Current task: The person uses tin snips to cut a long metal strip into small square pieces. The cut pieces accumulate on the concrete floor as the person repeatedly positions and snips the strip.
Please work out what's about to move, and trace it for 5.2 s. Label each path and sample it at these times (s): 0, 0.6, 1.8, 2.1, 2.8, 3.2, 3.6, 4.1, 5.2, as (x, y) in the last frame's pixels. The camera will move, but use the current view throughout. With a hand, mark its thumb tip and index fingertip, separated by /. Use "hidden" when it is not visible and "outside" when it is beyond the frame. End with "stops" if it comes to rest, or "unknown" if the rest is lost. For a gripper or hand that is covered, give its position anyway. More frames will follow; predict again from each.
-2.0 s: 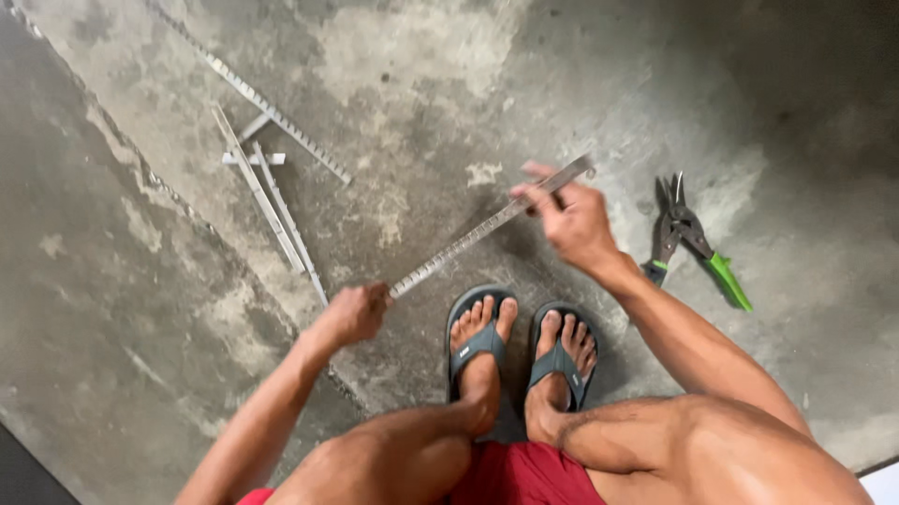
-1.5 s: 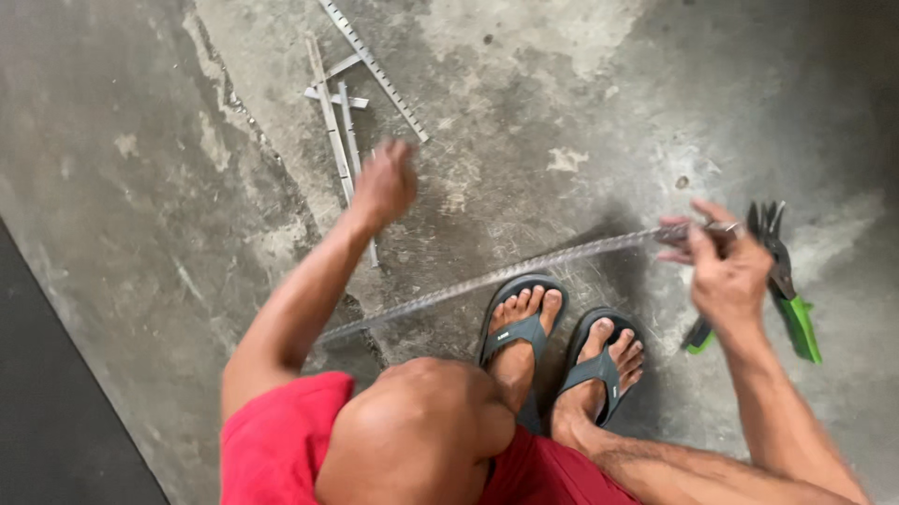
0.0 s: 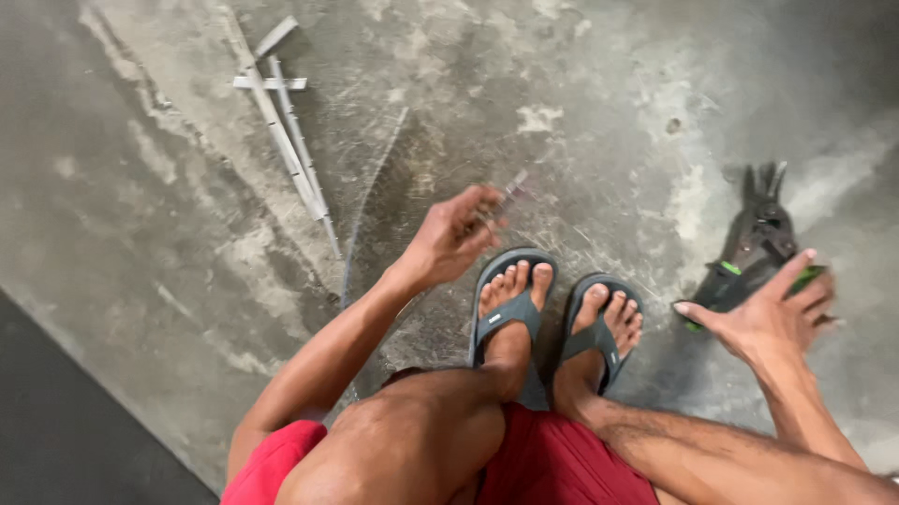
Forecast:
green-handled tin snips: (759, 245) (595, 258) (605, 247) (637, 238) (697, 151) (631, 211) (617, 228) (591, 238) (607, 252)
long notched metal strip: (414, 274) (440, 274) (448, 267) (472, 249) (392, 230) (320, 192) stops
long notched metal strip: (350, 260) (350, 260) (350, 260) (350, 260) (350, 260) (350, 260) (350, 253) (422, 261) (422, 266)
left hand: (492, 230)/(500, 204) (533, 202)/(546, 180) (551, 199)/(569, 172) (590, 180)/(605, 160) (521, 142)/(527, 149) (418, 140)/(400, 142) (385, 118)/(388, 120) (497, 169)/(515, 166) (499, 168)/(486, 172)
right hand: (679, 308)/(817, 251) (598, 307)/(606, 267) (601, 308)/(605, 253) (620, 300)/(627, 244) (659, 207)/(666, 189) (615, 272)/(621, 237) (618, 289)/(618, 268) (599, 303)/(598, 261) (606, 316)/(612, 274)

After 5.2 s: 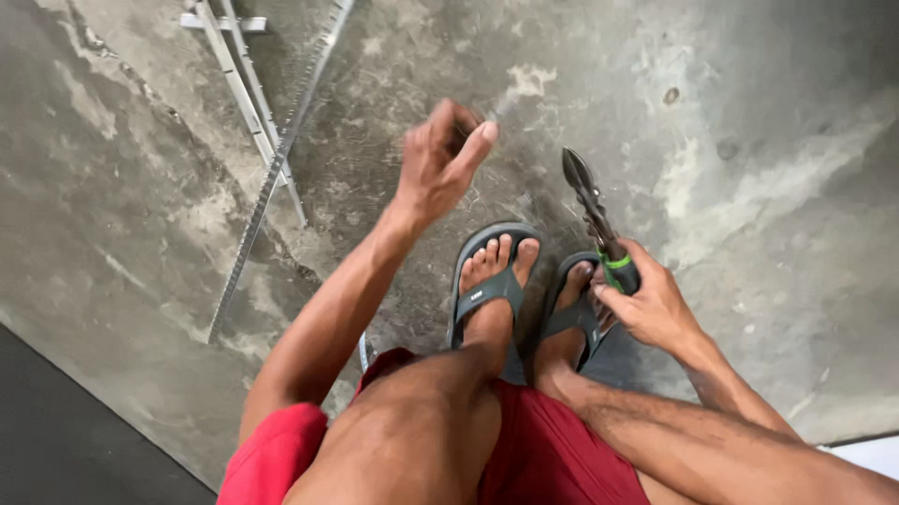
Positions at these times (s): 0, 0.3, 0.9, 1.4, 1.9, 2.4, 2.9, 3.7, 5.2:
green-handled tin snips: (601, 227) (586, 228) (562, 235) (570, 243) (630, 213) (635, 227) (607, 232) (613, 230) (634, 239)
long notched metal strip: (400, 238) (409, 247) (389, 258) (391, 264) (441, 229) (383, 247) (415, 241) (453, 226) (469, 225)
left hand: (489, 129)/(474, 134) (508, 176)/(511, 158) (494, 183)/(494, 169) (505, 189)/(513, 174) (590, 147)/(598, 126) (510, 173)/(517, 169) (541, 168)/(551, 155) (575, 154)/(585, 153) (610, 164)/(616, 167)
right hand: (594, 293)/(601, 250) (592, 285)/(587, 242) (582, 288)/(570, 248) (577, 295)/(571, 249) (613, 262)/(626, 244) (640, 277)/(658, 245) (608, 290)/(607, 248) (603, 297)/(604, 261) (608, 284)/(616, 257)

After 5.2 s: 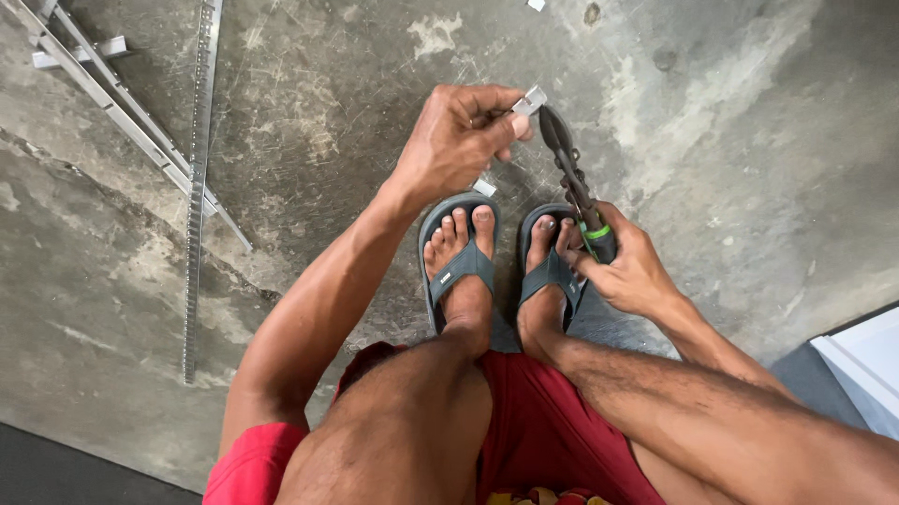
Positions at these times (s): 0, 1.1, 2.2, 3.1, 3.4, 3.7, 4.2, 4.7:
green-handled tin snips: (580, 191) (605, 186) (573, 203) (575, 190) (558, 199) (573, 195) (585, 191) (565, 199)
long notched metal strip: (393, 224) (401, 229) (383, 241) (387, 227) (357, 228) (383, 235) (404, 221) (376, 228)
left hand: (525, 121)/(535, 121) (564, 118)/(571, 97) (525, 145)/(531, 137) (521, 122)/(524, 135) (495, 140)/(502, 141) (529, 133)/(531, 129) (540, 117)/(545, 120) (507, 141)/(514, 131)
right hand: (563, 246)/(567, 213) (584, 233)/(595, 226) (564, 254)/(569, 213) (569, 250)/(566, 212) (568, 250)/(575, 243) (562, 243)/(574, 202) (570, 250)/(581, 224) (569, 252)/(577, 240)

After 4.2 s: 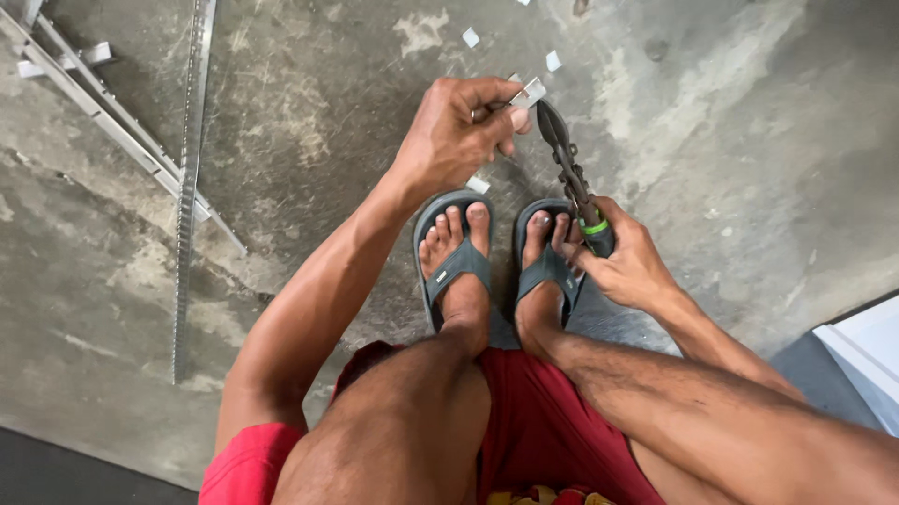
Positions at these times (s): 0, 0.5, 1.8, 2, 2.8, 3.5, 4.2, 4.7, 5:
green-handled tin snips: (577, 185) (557, 194) (598, 49) (563, 94) (551, 183) (566, 189) (567, 191) (555, 204) (602, 157)
long notched metal strip: (391, 222) (363, 230) (326, 227) (331, 195) (367, 224) (379, 240) (385, 236) (358, 235) (349, 237)
left hand: (526, 112)/(532, 114) (494, 137)/(501, 127) (431, 91)/(440, 83) (448, 37)/(446, 16) (493, 120)/(503, 113) (513, 134)/(518, 109) (516, 126)/(524, 135) (491, 155)/(502, 136) (487, 130)/(490, 112)
right hand: (563, 246)/(574, 219) (562, 248)/(571, 236) (626, 131)/(636, 91) (608, 160)/(604, 121) (558, 250)/(553, 209) (558, 248)/(571, 195) (559, 245)/(561, 221) (558, 258)/(564, 242) (591, 243)/(601, 206)

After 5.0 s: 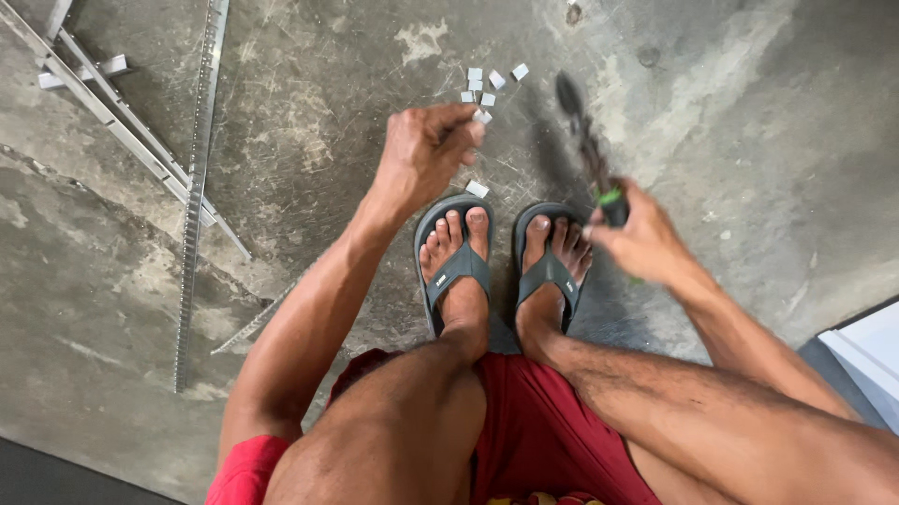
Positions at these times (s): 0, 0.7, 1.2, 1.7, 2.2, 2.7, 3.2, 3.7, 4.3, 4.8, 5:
green-handled tin snips: (594, 159) (556, 177) (583, 168) (554, 185) (546, 191) (565, 190) (546, 198) (599, 153) (545, 143) (567, 177) (589, 158)
long notched metal strip: (348, 234) (373, 221) (381, 205) (368, 206) (369, 221) (382, 210) (344, 222) (351, 231) (344, 232) (377, 212) (374, 199)
left hand: (481, 130)/(483, 114) (491, 121)/(497, 94) (522, 100)/(533, 74) (497, 119)/(513, 112) (484, 135)/(491, 111) (513, 112)/(524, 99) (480, 133)/(486, 130) (474, 134)/(477, 114) (447, 127)/(460, 109) (508, 111)/(520, 97) (518, 95)/(528, 73)
right hand: (586, 242)/(595, 206) (552, 240)/(551, 198) (553, 223)/(569, 221) (545, 244)/(545, 213) (539, 250)/(541, 210) (553, 238)/(560, 224) (550, 245)/(560, 239) (597, 224)/(608, 192) (556, 224)/(569, 193) (562, 227)/(571, 209) (562, 219)/(579, 214)

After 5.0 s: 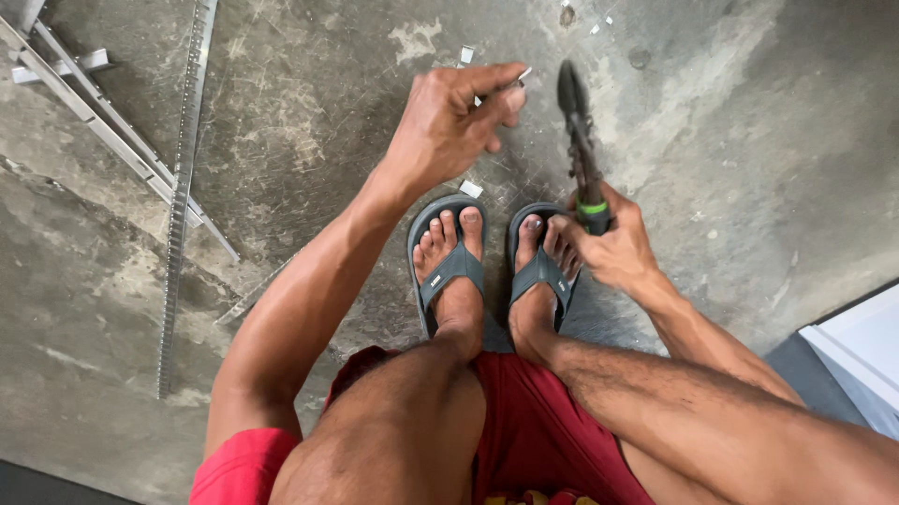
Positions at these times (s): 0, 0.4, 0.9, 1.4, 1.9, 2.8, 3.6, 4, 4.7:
green-handled tin snips: (584, 159) (555, 173) (530, 193) (563, 174) (561, 175) (561, 174) (557, 180) (560, 177) (536, 187)
long notched metal strip: (372, 199) (375, 200) (331, 214) (368, 206) (375, 197) (381, 186) (371, 208) (381, 196) (354, 212)
left hand: (517, 95)/(527, 73) (500, 103)/(515, 94) (461, 136)/(472, 121) (510, 115)/(518, 95) (518, 104)/(530, 104) (520, 94)/(530, 103) (513, 114)/(516, 101) (513, 101)/(525, 91) (482, 125)/(490, 108)
right hand: (558, 219)/(575, 214) (546, 237)/(544, 209) (534, 247)/(541, 236) (558, 223)/(573, 219) (548, 236)/(554, 209) (547, 239)/(550, 207) (549, 224)/(556, 203) (548, 240)/(558, 226) (528, 248)/(530, 210)

